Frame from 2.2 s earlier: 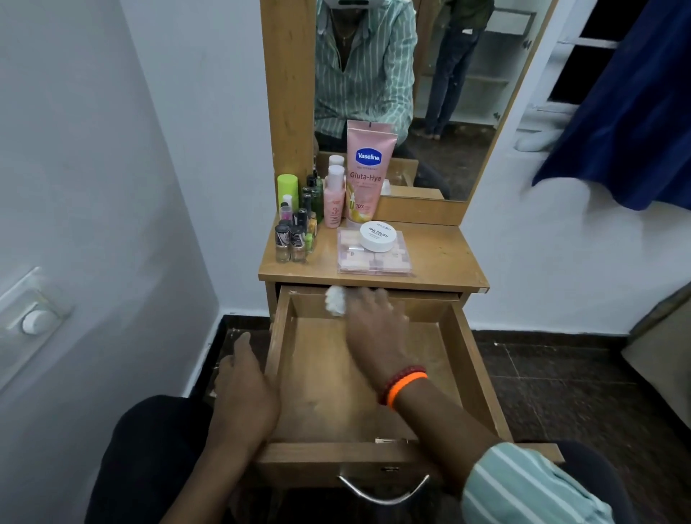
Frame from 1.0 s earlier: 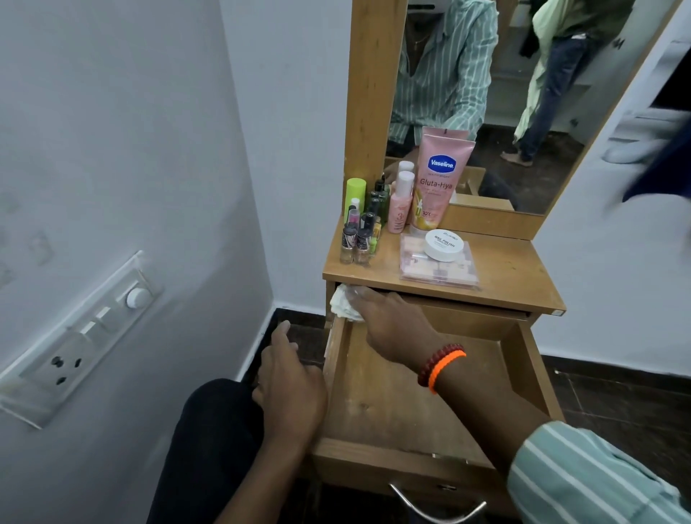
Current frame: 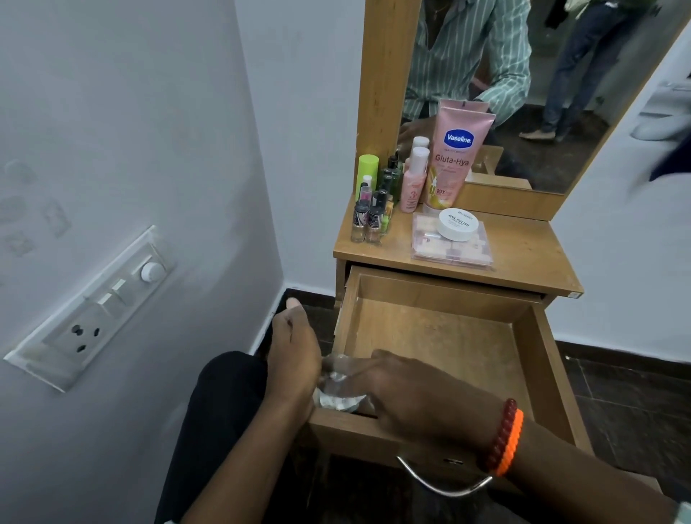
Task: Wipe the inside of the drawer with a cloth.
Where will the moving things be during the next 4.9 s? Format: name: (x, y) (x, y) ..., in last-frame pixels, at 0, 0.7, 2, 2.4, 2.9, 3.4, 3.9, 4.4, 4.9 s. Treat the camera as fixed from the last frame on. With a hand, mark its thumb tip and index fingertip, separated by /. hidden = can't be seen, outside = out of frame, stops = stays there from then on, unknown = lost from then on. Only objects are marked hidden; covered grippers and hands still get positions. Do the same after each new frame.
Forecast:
green and white striped cloth: (340, 389) (366, 380) (450, 410) (480, 416) (497, 420) (541, 434) (512, 411) (467, 347) (468, 350)
left hand: (292, 300)/(307, 305) (290, 290)/(297, 295) (301, 296)/(317, 311) (301, 294)/(318, 308) (307, 294)/(316, 306) (306, 294)/(321, 312) (320, 298)/(321, 304) (466, 338)/(463, 344) (469, 356)/(470, 319)
right hand: (366, 388)/(318, 375) (387, 377)/(360, 387) (447, 419)/(449, 398) (484, 436)/(481, 410) (499, 439)/(508, 433) (537, 445)/(537, 445) (510, 420)/(506, 406) (474, 319)/(449, 323) (461, 348)/(446, 329)

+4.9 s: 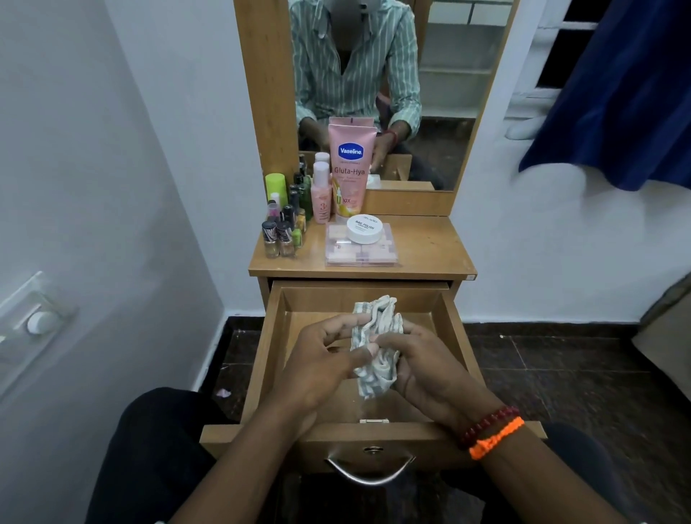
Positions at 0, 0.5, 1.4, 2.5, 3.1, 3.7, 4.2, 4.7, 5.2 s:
green and white striped cloth: (377, 346) (368, 362) (378, 342) (331, 346) (326, 358) (343, 369) (311, 368) stops
left hand: (375, 351)/(373, 316) (333, 370)/(337, 344) (270, 349)/(266, 338) (273, 350)/(270, 333) (269, 351)/(268, 334) (273, 356)/(264, 328) (272, 354)/(271, 334) (265, 362)/(271, 335) (269, 351)/(267, 326)
right hand: (371, 344)/(360, 330) (410, 350)/(409, 336) (367, 341)/(393, 327) (333, 345)/(356, 335) (322, 362)/(347, 352) (344, 374)/(343, 319) (306, 360)/(296, 328) (292, 352)/(300, 329) (295, 332)/(292, 329)

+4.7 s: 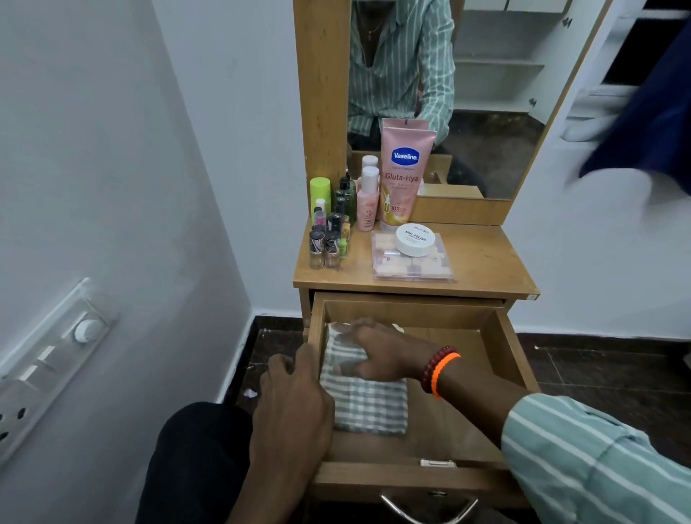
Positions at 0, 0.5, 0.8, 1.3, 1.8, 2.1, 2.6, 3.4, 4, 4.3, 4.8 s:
green and white striped cloth: (365, 385) (361, 385) (375, 391) (390, 384) (384, 388) (382, 372) (382, 372) (377, 394) (441, 396) (378, 393) (451, 398)
left hand: (315, 381)/(320, 351) (318, 368)/(315, 341) (324, 367)/(316, 342) (320, 375)/(319, 347) (320, 370)/(316, 341) (324, 367)/(320, 341) (312, 363)/(315, 340) (306, 368)/(324, 348) (305, 368)/(317, 337) (309, 367)/(328, 345) (299, 370)/(315, 336)
right hand: (337, 366)/(341, 340) (338, 344)/(334, 340) (353, 358)/(334, 367) (353, 382)/(324, 385) (352, 397)/(327, 401) (339, 353)/(341, 353) (336, 392)/(336, 398) (325, 436)/(321, 451) (413, 435)/(401, 460) (351, 422)/(320, 434) (449, 431)/(425, 454)

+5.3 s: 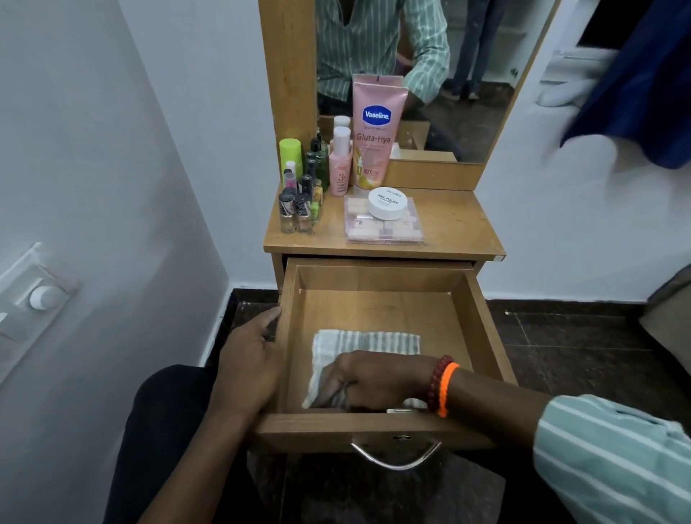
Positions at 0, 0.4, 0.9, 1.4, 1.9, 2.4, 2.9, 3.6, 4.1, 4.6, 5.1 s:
green and white striped cloth: (362, 357) (435, 360) (375, 370) (395, 339) (404, 345) (407, 348) (410, 366) (364, 370) (405, 337) (410, 370) (410, 367)
left hand: (272, 328)/(296, 299) (269, 332)/(284, 297) (276, 326)/(287, 299) (270, 328)/(280, 299) (266, 332)/(280, 301) (267, 330)/(282, 300) (265, 330)/(279, 302) (270, 330)/(288, 301) (269, 328)/(279, 300) stops
right hand: (344, 392)/(314, 403) (416, 374)/(395, 394) (405, 361)/(400, 353) (426, 297)/(427, 297) (438, 330)/(432, 324) (443, 326)/(437, 320) (458, 360)/(447, 357) (426, 384)/(419, 379) (433, 290)/(431, 298) (448, 361)/(440, 360) (454, 353)/(444, 353)

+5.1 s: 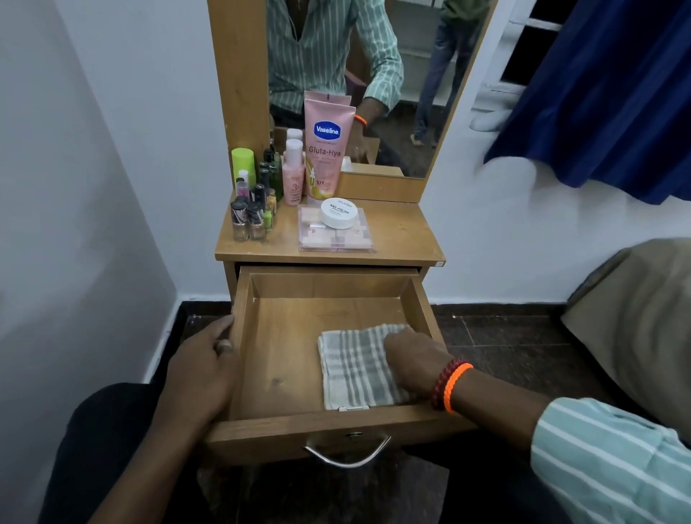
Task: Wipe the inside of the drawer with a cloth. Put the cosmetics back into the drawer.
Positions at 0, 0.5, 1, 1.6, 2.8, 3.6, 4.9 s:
green and white striped cloth: (364, 367) (354, 337) (355, 353) (305, 366) (364, 348) (341, 360) (419, 217)
left hand: (224, 335)/(236, 307) (224, 333)/(235, 303) (226, 335)/(234, 307) (231, 334)/(220, 300) (340, 314)/(344, 334) (321, 328)/(315, 319) (399, 181)/(389, 171)
right hand: (403, 352)/(395, 353) (381, 320)/(378, 331) (377, 357)/(377, 359) (319, 394)/(326, 390) (382, 329)/(384, 308) (359, 369)/(372, 363) (441, 216)/(446, 235)

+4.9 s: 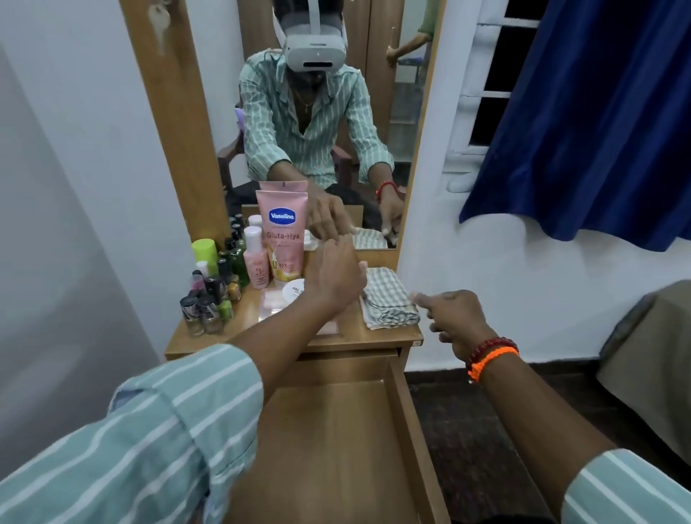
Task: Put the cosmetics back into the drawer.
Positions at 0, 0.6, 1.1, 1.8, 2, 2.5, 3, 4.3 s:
clear makeup palette with round white jar: (283, 304) (294, 311) (298, 316) (331, 425) (327, 423) (336, 414) (326, 418) (310, 435)
small nail polish bottle with black cap: (211, 314) (211, 314) (211, 314) (211, 314) (211, 314) (211, 314) (211, 314) (219, 325)
left hand: (363, 259)/(353, 249) (270, 320)/(267, 309) (274, 320)/(270, 307) (305, 426)/(301, 394) (303, 434)/(300, 399) (318, 432)/(321, 389) (308, 420)/(315, 397) (184, 319)/(182, 305)
right hand: (413, 292)/(423, 312) (311, 289)/(344, 291) (311, 293)/(347, 290) (338, 397)/(364, 398) (339, 399)/(363, 397) (355, 400)/(362, 385) (348, 397)/(350, 400) (207, 319)/(207, 317)

